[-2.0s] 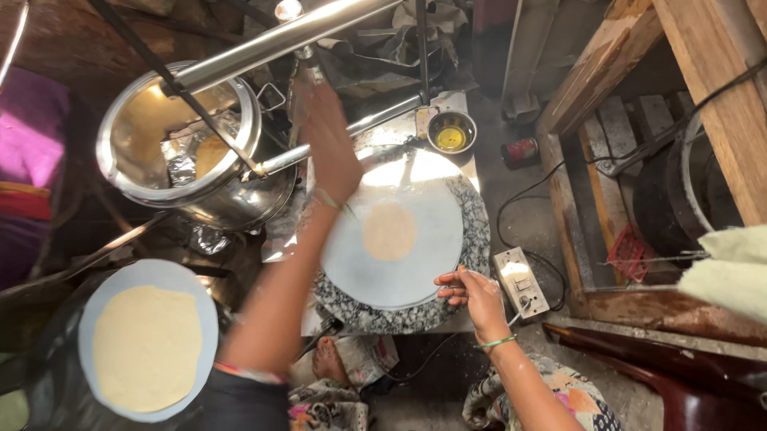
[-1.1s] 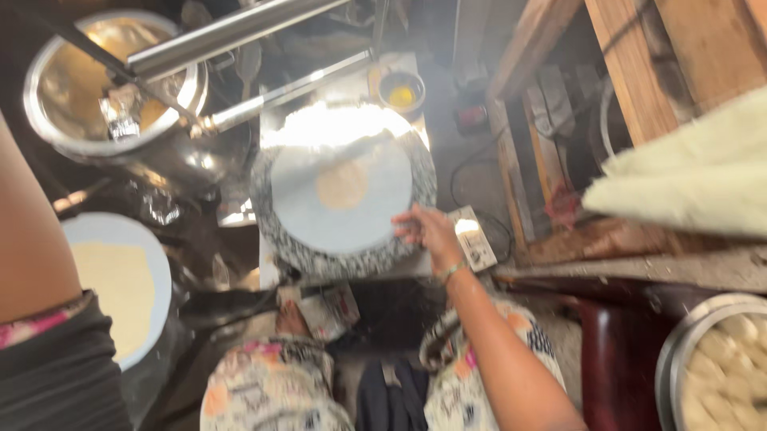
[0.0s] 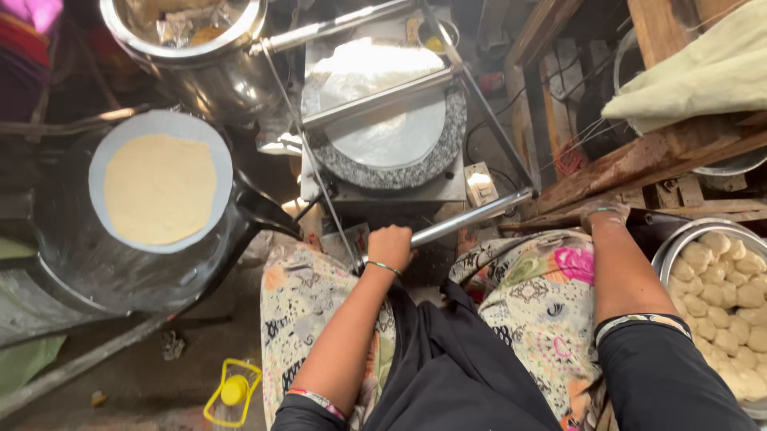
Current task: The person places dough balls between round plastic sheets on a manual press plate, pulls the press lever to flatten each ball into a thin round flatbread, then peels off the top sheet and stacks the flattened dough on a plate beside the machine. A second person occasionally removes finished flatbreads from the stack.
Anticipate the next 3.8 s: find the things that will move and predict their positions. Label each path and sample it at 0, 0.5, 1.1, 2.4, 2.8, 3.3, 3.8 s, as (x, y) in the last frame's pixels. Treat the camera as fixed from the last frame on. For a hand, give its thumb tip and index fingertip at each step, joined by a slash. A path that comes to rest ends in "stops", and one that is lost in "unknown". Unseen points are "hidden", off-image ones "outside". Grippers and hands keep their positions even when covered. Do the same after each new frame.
left hand: (412, 254)/(402, 243) (410, 264)/(401, 249) (410, 262)/(401, 247) (432, 245)/(406, 250) stops
right hand: (585, 212)/(590, 200) (578, 224)/(581, 217) (567, 210)/(565, 210) (566, 204)/(564, 204) (565, 200)/(564, 198) stops

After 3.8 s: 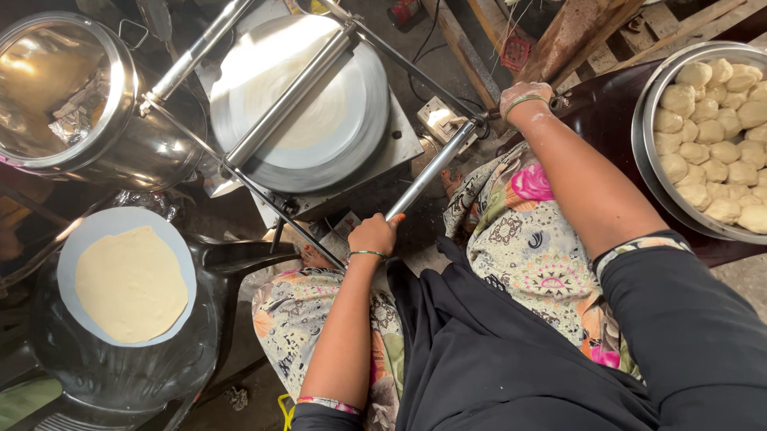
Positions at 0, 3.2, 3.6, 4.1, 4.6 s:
steel press lever frame with roller: (291, 98) (195, 33) stops
round translucent plastic sheet: (302, 108) (300, 108) (289, 105) (284, 108) (272, 111)
left hand: (402, 214)/(381, 227) (163, 38)/(127, 16) (336, 150)/(323, 148) (309, 122)/(318, 133) (258, 138)/(261, 136)
right hand: (510, 105)/(510, 103) (349, 125)/(360, 117) (338, 123)/(339, 120) (333, 110)/(340, 99) (361, 98)/(378, 87)

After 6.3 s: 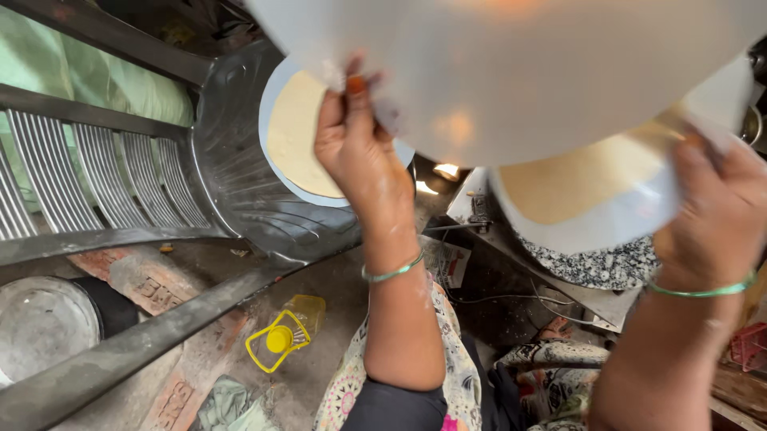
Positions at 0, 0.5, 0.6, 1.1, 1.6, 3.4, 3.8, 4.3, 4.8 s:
round translucent plastic sheet: (515, 54) (396, 29) (403, 55) (633, 163) (644, 221) (608, 185) stops
round translucent plastic sheet: (599, 174) (289, 167) stops
flattened dough round: (581, 174) (281, 169) stops
left hand: (359, 84)/(357, 62) (316, 85)/(316, 64) (324, 86)/(322, 66) (510, 141)/(521, 139) (565, 198)/(572, 199) (525, 190)/(513, 191) stops
right hand: (683, 143)/(683, 118) (401, 175)/(398, 170) (445, 197)/(441, 189) (676, 245)/(664, 241) (750, 275)/(714, 268) unknown

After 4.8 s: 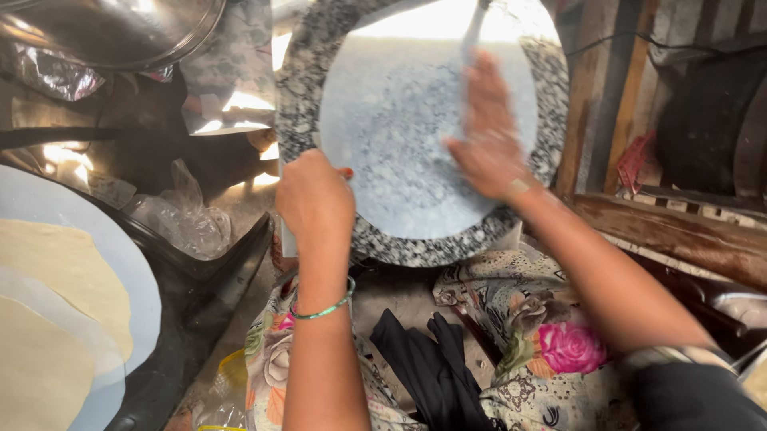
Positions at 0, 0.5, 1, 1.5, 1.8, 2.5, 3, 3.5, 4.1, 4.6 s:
round translucent plastic sheet: hidden outside outside outside outside outside (747, 371) (258, 221) (257, 126) (259, 89)
dough ball: hidden hidden hidden hidden hidden hidden hidden (680, 414) (700, 355) (596, 270)
left hand: (340, 170)/(327, 176) (338, 147)/(271, 117) unknown
right hand: (435, 136)/(465, 67) (546, 171)/(576, 125) outside outside outside outside outside (656, 393)/(672, 384) (655, 309)/(643, 290) (394, 119)/(409, 49)

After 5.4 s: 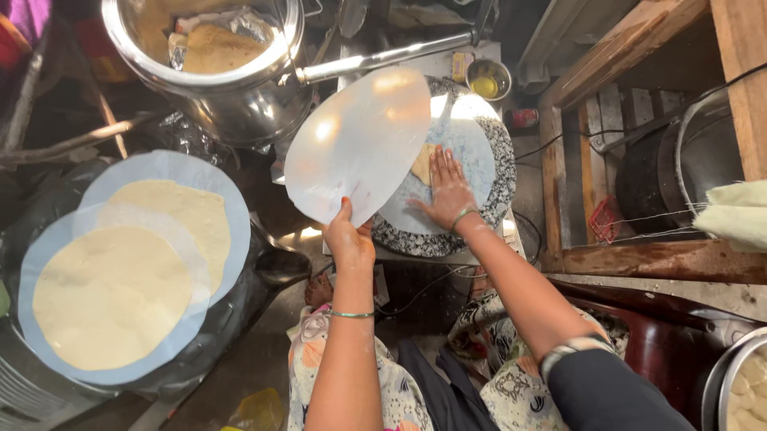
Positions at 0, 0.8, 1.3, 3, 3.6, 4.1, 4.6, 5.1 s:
steel press lever frame with roller: (383, 56) (383, 56) (383, 56) (383, 56) (363, 65) (317, 56) (407, 141) (414, 141)
round translucent plastic sheet: (357, 146) (354, 142) (425, 112) (424, 160) (426, 167) stops
left hand: (344, 198)/(336, 192) (340, 195)/(335, 188) (374, 193)/(388, 157) (452, 182)/(435, 136) (293, 154)/(276, 120) (234, 255)/(223, 241) (430, 329)/(420, 317) (440, 327)/(427, 311)
right hand: (417, 170)/(438, 134) (416, 179)/(417, 146) (498, 179)/(472, 180) (455, 195)/(437, 206) (454, 182)/(442, 190) (497, 178)/(484, 181) (605, 288)/(619, 264) (622, 285)/(630, 275)

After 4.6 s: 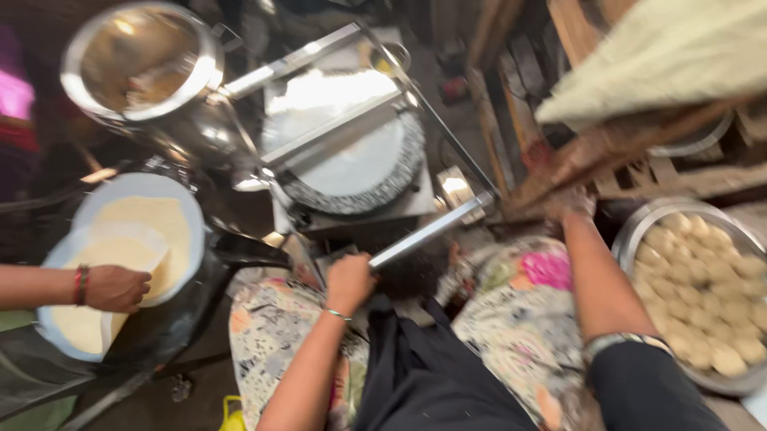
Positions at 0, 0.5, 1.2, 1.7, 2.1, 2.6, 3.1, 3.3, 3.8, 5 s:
left hand: (377, 276)/(366, 267) (395, 277)/(383, 267) (395, 275)/(382, 266) (394, 274)/(380, 265) (397, 275)/(382, 268) (398, 275)/(384, 268) (402, 272)/(384, 266) (403, 266)/(383, 269) (394, 266)/(375, 270) (386, 269)/(370, 271)
right hand: (537, 209)/(548, 186) (551, 203)/(560, 193) (535, 201)/(537, 198) (519, 215)/(521, 207) (522, 214)/(525, 209) (520, 210)/(523, 208) (516, 211)/(520, 206) (515, 211)/(523, 204) (523, 214)/(522, 212) (523, 209)/(524, 205)

